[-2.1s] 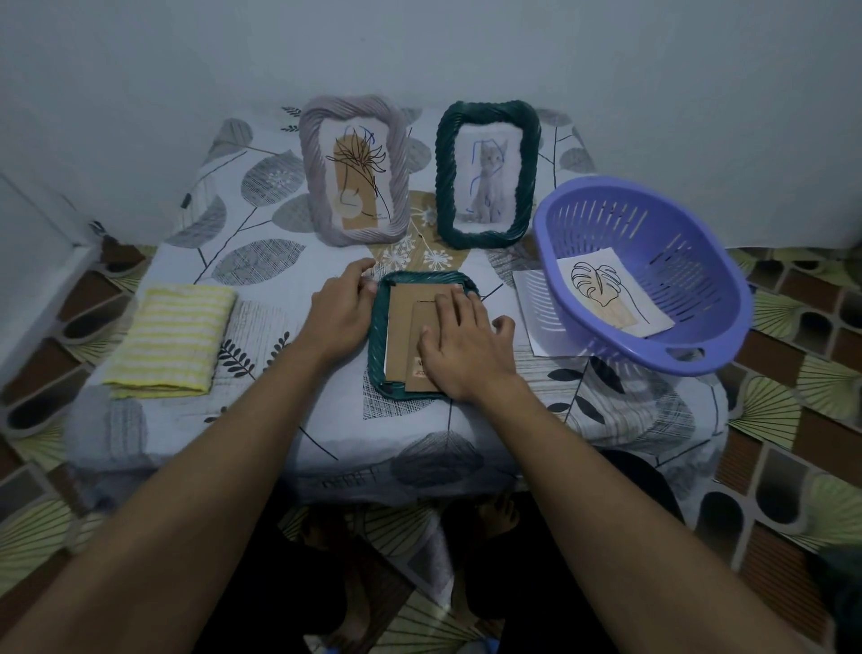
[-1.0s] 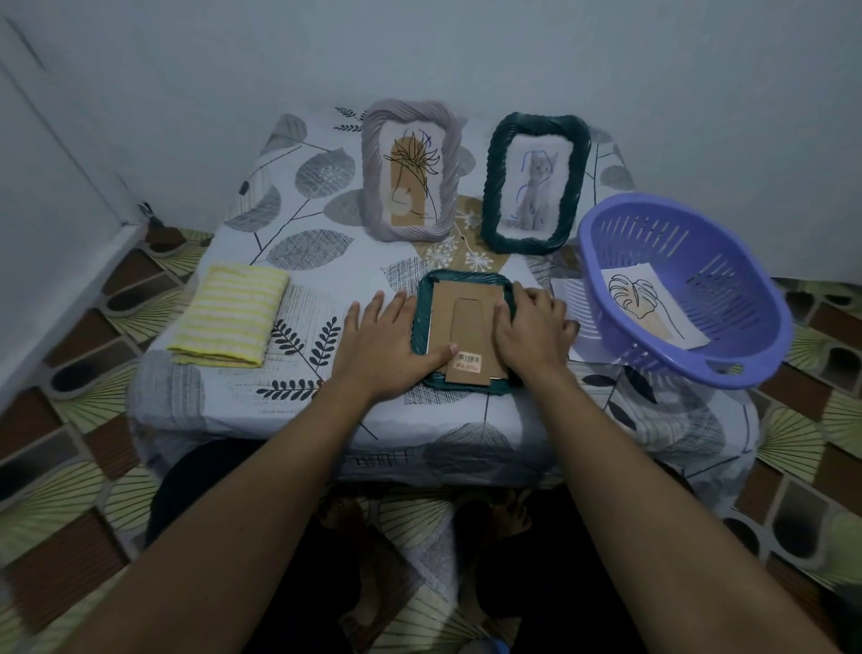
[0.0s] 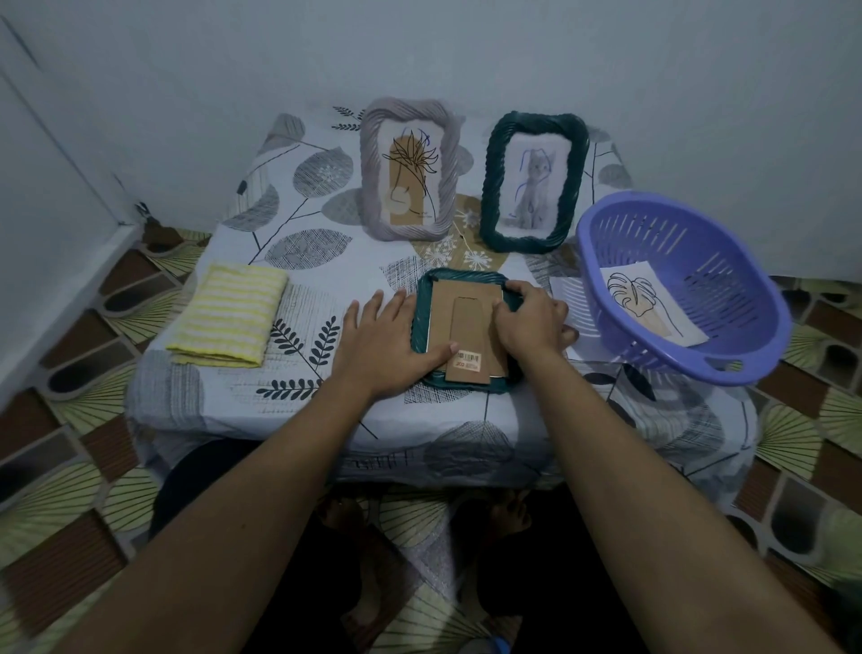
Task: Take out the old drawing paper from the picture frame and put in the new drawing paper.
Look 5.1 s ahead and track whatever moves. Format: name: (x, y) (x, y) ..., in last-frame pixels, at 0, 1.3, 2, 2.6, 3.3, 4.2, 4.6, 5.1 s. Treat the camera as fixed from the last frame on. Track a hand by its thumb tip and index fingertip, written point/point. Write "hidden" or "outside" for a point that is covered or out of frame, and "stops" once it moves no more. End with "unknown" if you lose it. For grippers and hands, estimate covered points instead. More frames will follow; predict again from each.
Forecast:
left hand: (454, 342)/(412, 289) (438, 363)/(440, 335) (437, 364)/(439, 362) (444, 362)/(440, 356) (433, 368)/(423, 358) (445, 324)/(419, 292) (454, 336)/(417, 292) (453, 335)/(417, 292)
right hand: (499, 296)/(508, 280) (477, 326)/(483, 298) (479, 327)/(482, 299) (479, 326)/(483, 299) (479, 326)/(482, 300) (477, 326)/(481, 300) (480, 328)/(480, 300) (506, 368)/(517, 359)

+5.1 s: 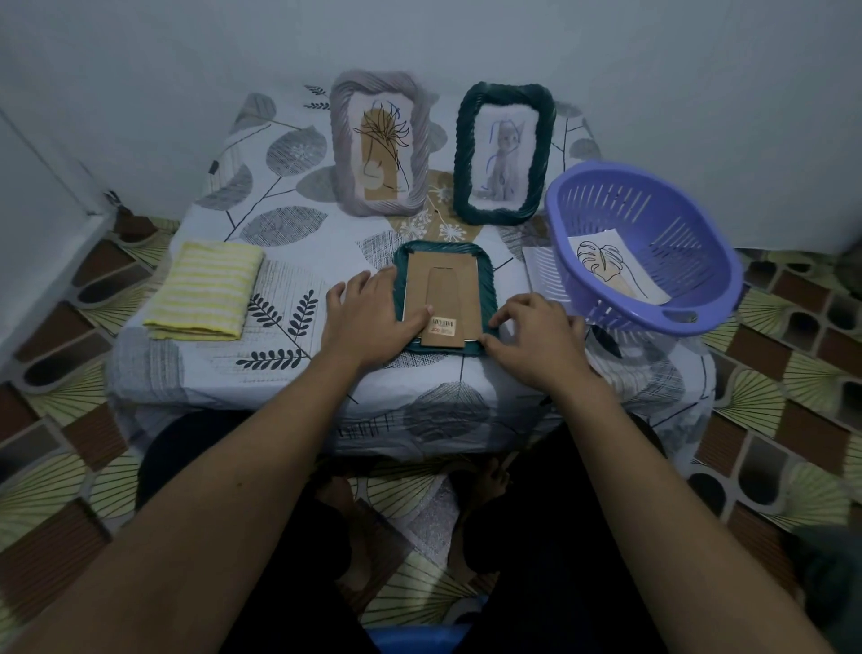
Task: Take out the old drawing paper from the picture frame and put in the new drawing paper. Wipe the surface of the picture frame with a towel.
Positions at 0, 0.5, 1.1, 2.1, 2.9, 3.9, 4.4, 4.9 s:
green picture frame with rose drawing: (443, 297) (444, 299) (445, 298) (441, 296) (371, 284) (410, 282) (356, 295) (365, 301)
left hand: (428, 303)/(392, 263) (429, 302)/(392, 262) (428, 301)/(391, 263) (430, 303)/(392, 282) (338, 276)/(360, 256) (382, 289)/(393, 281) (313, 300)/(318, 305) (344, 301)/(337, 297)
right hand: (479, 332)/(491, 323) (483, 333)/(489, 337) (479, 334)/(485, 338) (466, 305)/(472, 286) (416, 290)/(408, 284) (453, 246)/(437, 251) (420, 277)/(403, 269) (432, 282)/(439, 282)

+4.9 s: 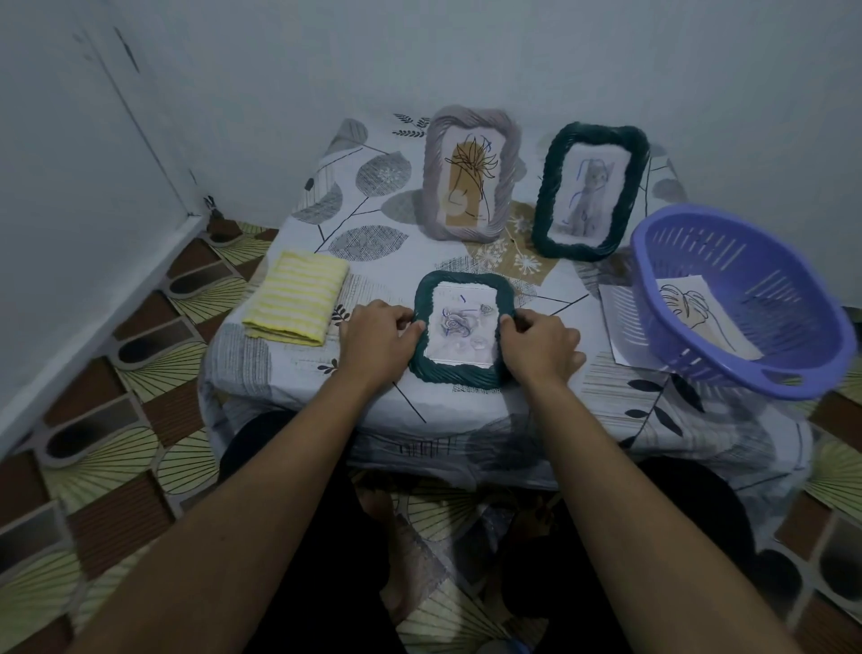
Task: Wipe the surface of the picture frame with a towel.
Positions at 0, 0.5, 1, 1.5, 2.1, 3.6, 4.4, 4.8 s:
green picture frame with rose drawing: (462, 328) (455, 328) (418, 322) (418, 322) (418, 322) (497, 311) (482, 291) (489, 292)
yellow striped towel: (296, 297) (296, 297) (293, 294) (296, 296) (337, 311) (383, 315) (393, 288) (407, 295)
left hand: (420, 320)/(412, 315) (412, 321)/(409, 314) (259, 316)/(246, 295) (266, 283)/(265, 269) (278, 241)/(291, 247) (349, 249)/(353, 273) (483, 276)/(458, 223) (460, 314)/(475, 266)
right hand: (507, 312)/(512, 312) (497, 312)/(507, 301) (315, 325)/(312, 311) (325, 266)/(326, 278) (383, 214)/(375, 230) (531, 296)/(536, 287) (512, 266)/(492, 247) (530, 267)/(508, 255)

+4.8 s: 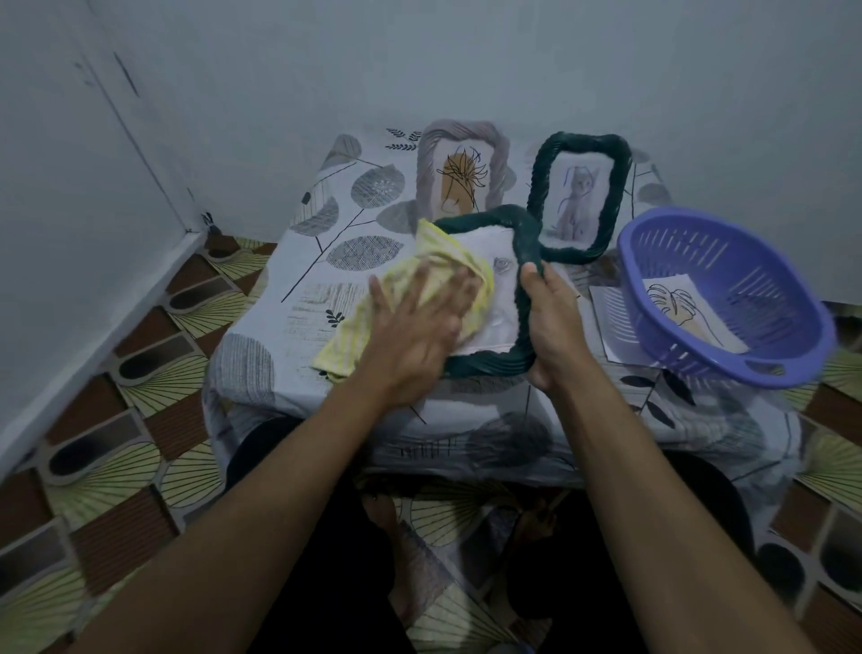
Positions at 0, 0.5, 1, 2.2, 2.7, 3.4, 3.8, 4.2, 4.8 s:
green picture frame with rose drawing: (481, 291) (498, 273) (473, 274) (451, 308) (482, 272) (497, 268) (478, 315) (465, 312) (453, 311)
yellow striped towel: (404, 299) (424, 308) (417, 299) (418, 274) (420, 302) (406, 319) (394, 319) stops
left hand: (455, 316)/(468, 270) (474, 331)/(498, 294) (427, 253)/(428, 252) (445, 281)/(426, 226) (478, 348)/(498, 295) (458, 320)/(458, 260) (425, 241)/(414, 245) (347, 252)/(349, 256) (404, 239)/(370, 221)
right hand: (521, 269)/(500, 259) (540, 250)/(520, 239) (520, 253)/(503, 239) (491, 270)/(463, 281) (534, 248)/(506, 247) (534, 243)/(512, 246) (505, 264)/(478, 268) (522, 272)/(479, 276) (517, 270)/(485, 281)

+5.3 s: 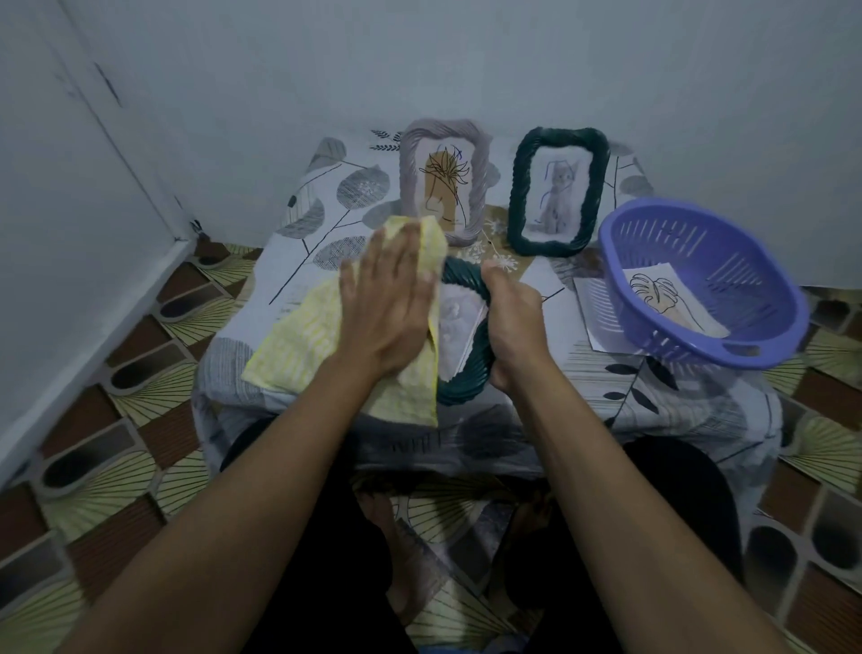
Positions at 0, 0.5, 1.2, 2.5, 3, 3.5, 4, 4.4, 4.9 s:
green picture frame with rose drawing: (438, 324) (431, 333) (439, 316) (437, 301) (432, 245) (478, 261) (453, 277) (479, 251) (457, 261)
yellow striped towel: (361, 330) (357, 338) (362, 338) (364, 326) (416, 356) (403, 346) (380, 316) (406, 332) (400, 305)
left hand: (424, 269)/(411, 225) (406, 252)/(408, 260) (423, 288)/(395, 243) (386, 242)/(361, 231) (389, 261)/(387, 255) (443, 287)/(413, 258) (461, 272)/(445, 223) (499, 335)/(509, 280) (485, 277)/(478, 219)
right hand: (478, 263)/(465, 292) (467, 270)/(451, 307) (490, 252)/(478, 284) (494, 239)/(477, 272) (477, 247)/(460, 243) (537, 235)/(474, 229) (487, 256)/(433, 254) (531, 228)/(466, 247) (506, 243)/(450, 241)

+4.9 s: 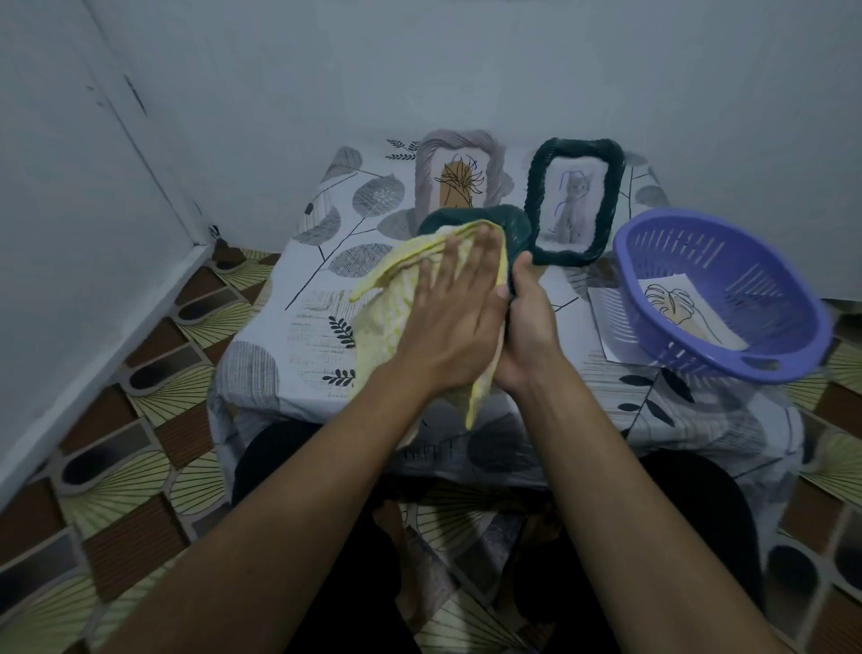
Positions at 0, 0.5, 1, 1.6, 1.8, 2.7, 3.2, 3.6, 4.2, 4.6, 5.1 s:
green picture frame with rose drawing: (471, 270) (454, 303) (471, 305) (478, 295) (477, 277) (486, 300) (482, 297) (468, 304) (495, 291) (469, 260) (479, 272)
yellow striped towel: (415, 313) (409, 308) (402, 336) (412, 343) (424, 327) (361, 312) (353, 319) (329, 311) (321, 321) stops
left hand: (500, 286)/(494, 228) (445, 242)/(411, 199) (453, 287)/(448, 230) (454, 284)/(445, 234) (467, 258)/(447, 205) (328, 236)/(332, 227) (386, 340)/(381, 322) (347, 317)/(351, 304) (467, 343)/(461, 312) (440, 293)/(437, 285) (446, 314)/(431, 300)
right hand: (521, 253)/(465, 250) (509, 269)/(461, 266) (521, 277)/(476, 276) (528, 265)/(485, 268) (514, 256)/(472, 258) (547, 282)/(506, 274) (544, 279)/(502, 271) (532, 282)/(491, 281) (531, 268)/(509, 276) (517, 279)/(526, 265) (510, 296)/(509, 281)

